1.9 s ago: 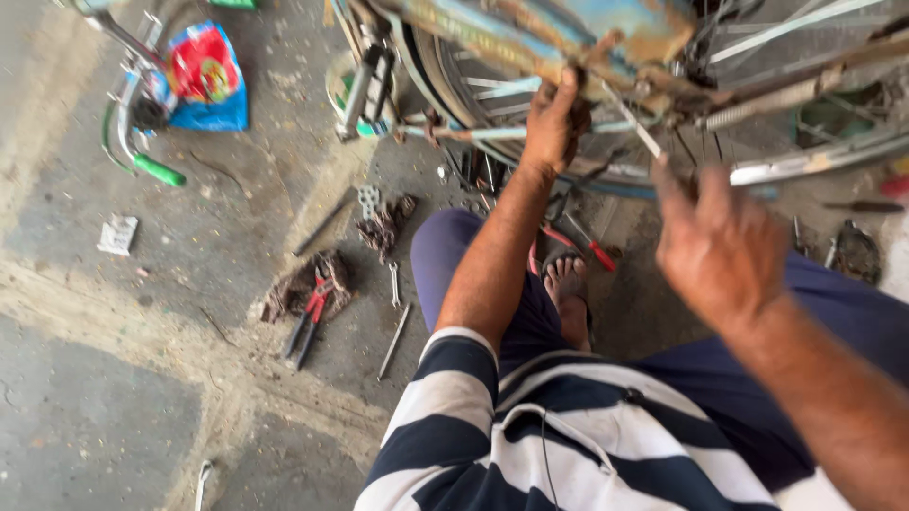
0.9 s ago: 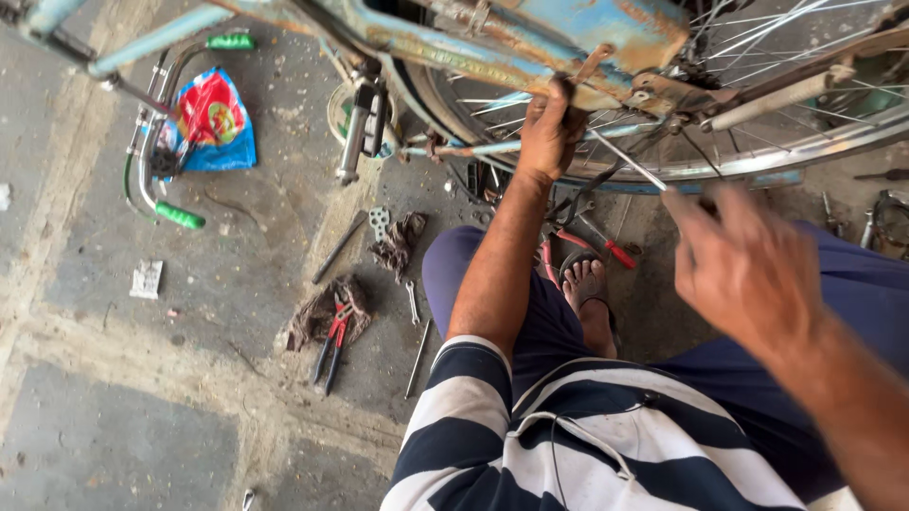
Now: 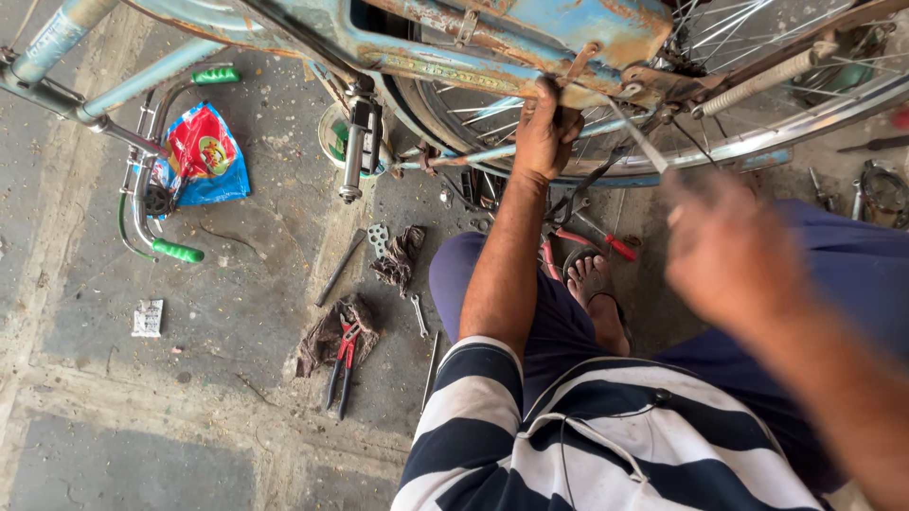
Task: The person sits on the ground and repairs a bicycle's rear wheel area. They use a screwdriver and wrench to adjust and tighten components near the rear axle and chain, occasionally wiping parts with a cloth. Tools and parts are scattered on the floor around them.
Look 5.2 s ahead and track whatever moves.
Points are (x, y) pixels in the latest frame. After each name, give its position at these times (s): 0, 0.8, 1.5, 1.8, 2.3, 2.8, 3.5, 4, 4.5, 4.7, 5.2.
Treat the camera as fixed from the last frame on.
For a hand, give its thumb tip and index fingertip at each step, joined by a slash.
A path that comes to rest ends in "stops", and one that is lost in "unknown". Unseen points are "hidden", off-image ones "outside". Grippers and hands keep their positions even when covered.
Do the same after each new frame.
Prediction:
orange-handled screwdriver: (659, 163) (691, 28) (722, 93) (732, 100) (679, 122) (714, 153) (656, 177) (673, 119) (676, 150) (714, 141) (860, 77)
left hand: (539, 84)/(548, 107) (539, 81)/(572, 96) (628, 127)/(599, 97) (638, 130)/(552, 114) (635, 126)/(571, 108) (631, 124)/(575, 103) (631, 121)/(576, 103) (623, 116)/(571, 104) (612, 120)/(549, 115) (609, 120)/(575, 106) (622, 122)/(617, 108)
right hand: (682, 220)/(672, 177) (737, 26)/outside (780, 148)/(788, 99) (765, 122)/(786, 97) (740, 151)/(778, 121) (748, 238)/(752, 159) (682, 221)/(669, 181) (727, 172)/(714, 120) (727, 198)/(702, 158) (742, 181)/(758, 145) (801, 77)/(823, 54)

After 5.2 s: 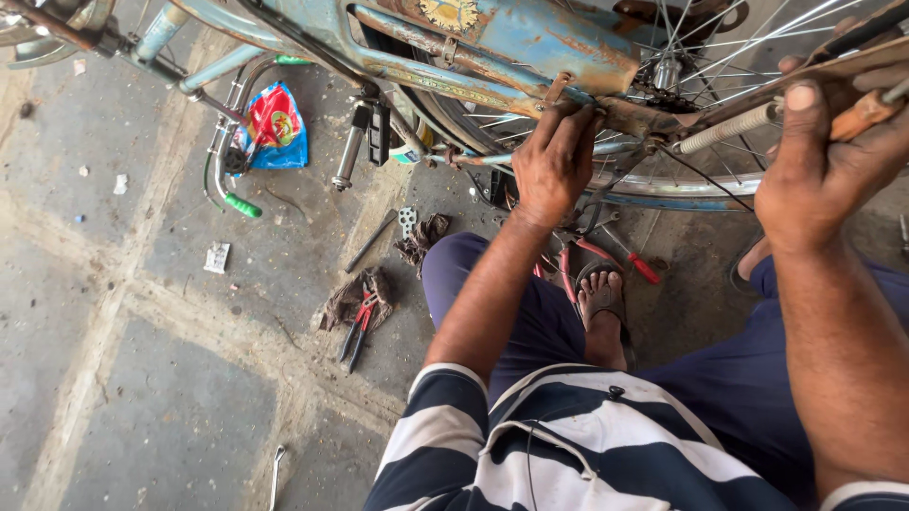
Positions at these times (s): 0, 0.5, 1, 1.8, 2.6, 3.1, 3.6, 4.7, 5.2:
orange-handled screwdriver: (881, 102) (867, 110) (859, 108) (830, 124) (623, 174) (555, 197) (510, 212) (521, 290) (546, 293)
dark striped rag: (422, 238) (422, 238) (422, 238) (422, 238) (422, 238) (422, 238) (422, 238) (398, 230) (375, 250)
left hand: (597, 122)/(590, 106) (576, 131)/(557, 116) (594, 129)/(577, 122) (525, 132)/(525, 139) (423, 288)/(434, 285) (358, 316)/(365, 304) (363, 303)/(368, 305) (414, 265)/(409, 262) (417, 261)/(411, 249)
right hand: (802, 95)/(844, 67) (793, 98)/(853, 58) (787, 102)/(863, 59) (764, 128)/(816, 95) (644, 195)/(655, 181) unknown

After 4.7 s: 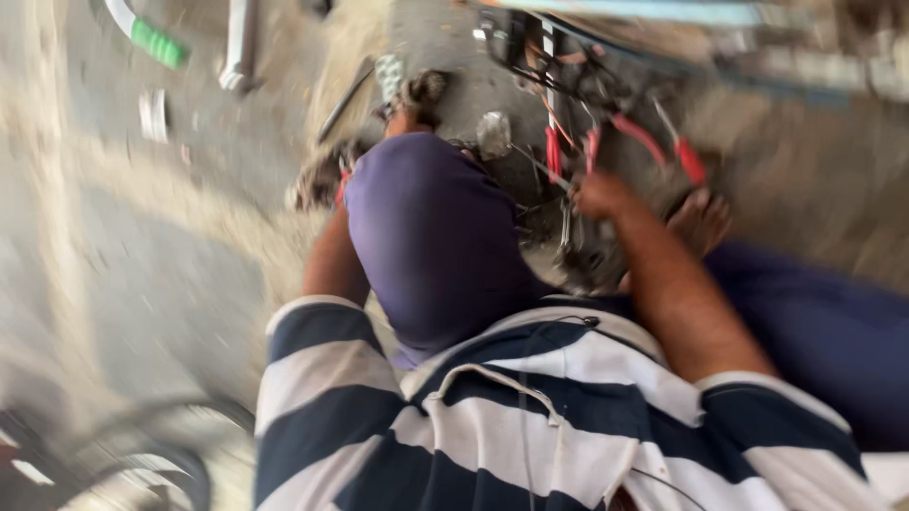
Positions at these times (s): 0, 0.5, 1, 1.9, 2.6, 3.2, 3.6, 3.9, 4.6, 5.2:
orange-handled screwdriver: (562, 182) (593, 188) (641, 162) (651, 127) (630, 136) (613, 143) stops
dark striped rag: (419, 92) (397, 113) (408, 67) (326, 173) hidden hidden hidden hidden hidden hidden
wooden-handled hammer: hidden hidden hidden hidden (523, 187) (496, 183) (476, 168) hidden hidden hidden
crumpled brown rag: hidden hidden hidden hidden (494, 141) (494, 141) (494, 141) (494, 141) (493, 130) (510, 96)
left hand: (431, 139)/(423, 133) (432, 132)/(423, 114) (426, 123)/(414, 95) (346, 185)/(330, 175) (413, 236)/(403, 224) (427, 210)/(419, 196) (456, 216)/(446, 197) (430, 235)/(417, 215) (412, 239)/(392, 220) (424, 243)/(403, 223)
right hand: (579, 207)/(584, 196) (621, 210)/(621, 202) (626, 194)/(645, 188) (616, 174)/(629, 147) (582, 117)/(597, 94) (618, 162)/(622, 146) (608, 149)/(621, 140) (606, 149)/(614, 129) (513, 167)/(515, 114) (563, 128)/(568, 108)

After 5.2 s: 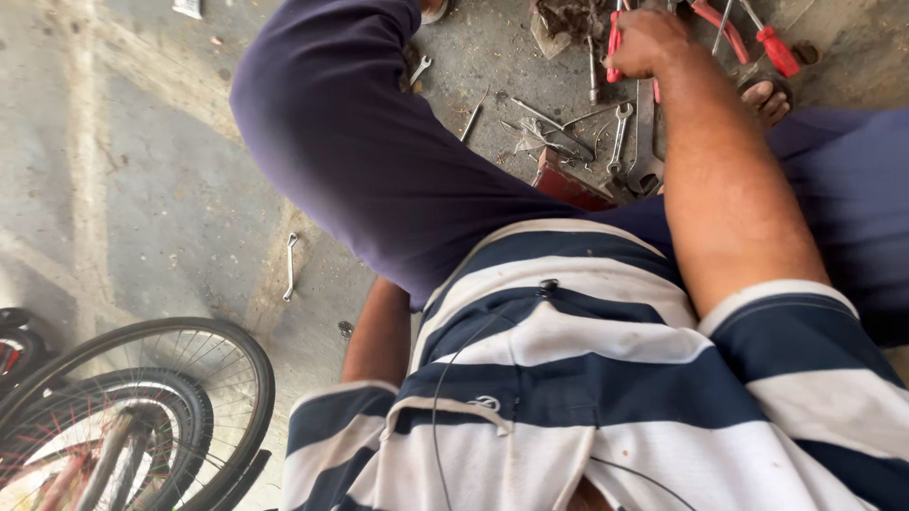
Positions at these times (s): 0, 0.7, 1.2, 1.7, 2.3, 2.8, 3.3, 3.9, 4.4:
left hand: (432, 199)/(413, 174) (447, 211)/(433, 180) (393, 143)/(369, 113) (419, 136)/(386, 106) (422, 146)/(395, 109) (428, 144)/(400, 108) (419, 152)/(389, 118) (414, 149)/(385, 114) (413, 141)/(378, 113)
right hand: (612, 65)/(624, 38) (630, 96)/(640, 67) (629, 141)/(644, 113) (615, 137)/(629, 109) (665, 147)/(684, 137) (605, 187)/(623, 181) (599, 152)/(623, 145) (660, 107)/(688, 113) (662, 118)/(686, 111)

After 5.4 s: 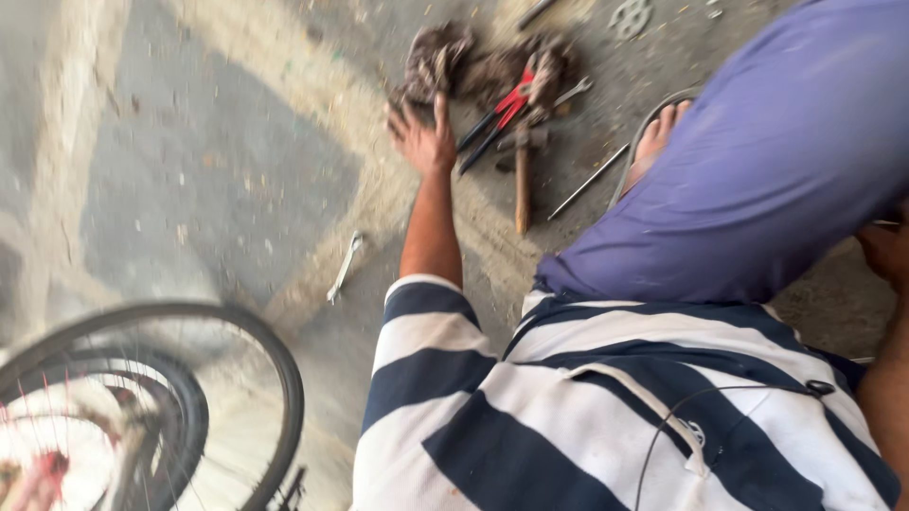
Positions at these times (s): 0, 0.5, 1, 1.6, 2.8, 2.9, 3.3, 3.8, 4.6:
left hand: (441, 99)/(398, 98) (454, 94)/(427, 83) (456, 230)/(443, 219) outside outside outside outside outside outside

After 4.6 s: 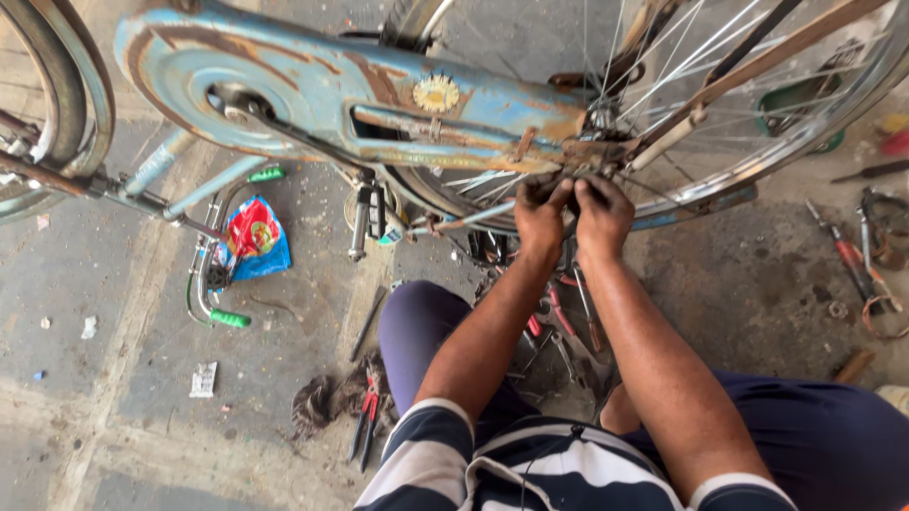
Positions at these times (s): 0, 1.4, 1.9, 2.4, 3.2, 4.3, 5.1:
small metal clamp: (572, 182) (570, 174) (572, 172) (568, 171) (568, 173) (569, 172) (579, 158)
right hand: (580, 185)/(583, 177) (578, 164)/(583, 165) (578, 171)/(593, 169) (579, 170)/(590, 172) (579, 170)/(590, 167) (578, 176)/(584, 162) (584, 165)/(598, 142)

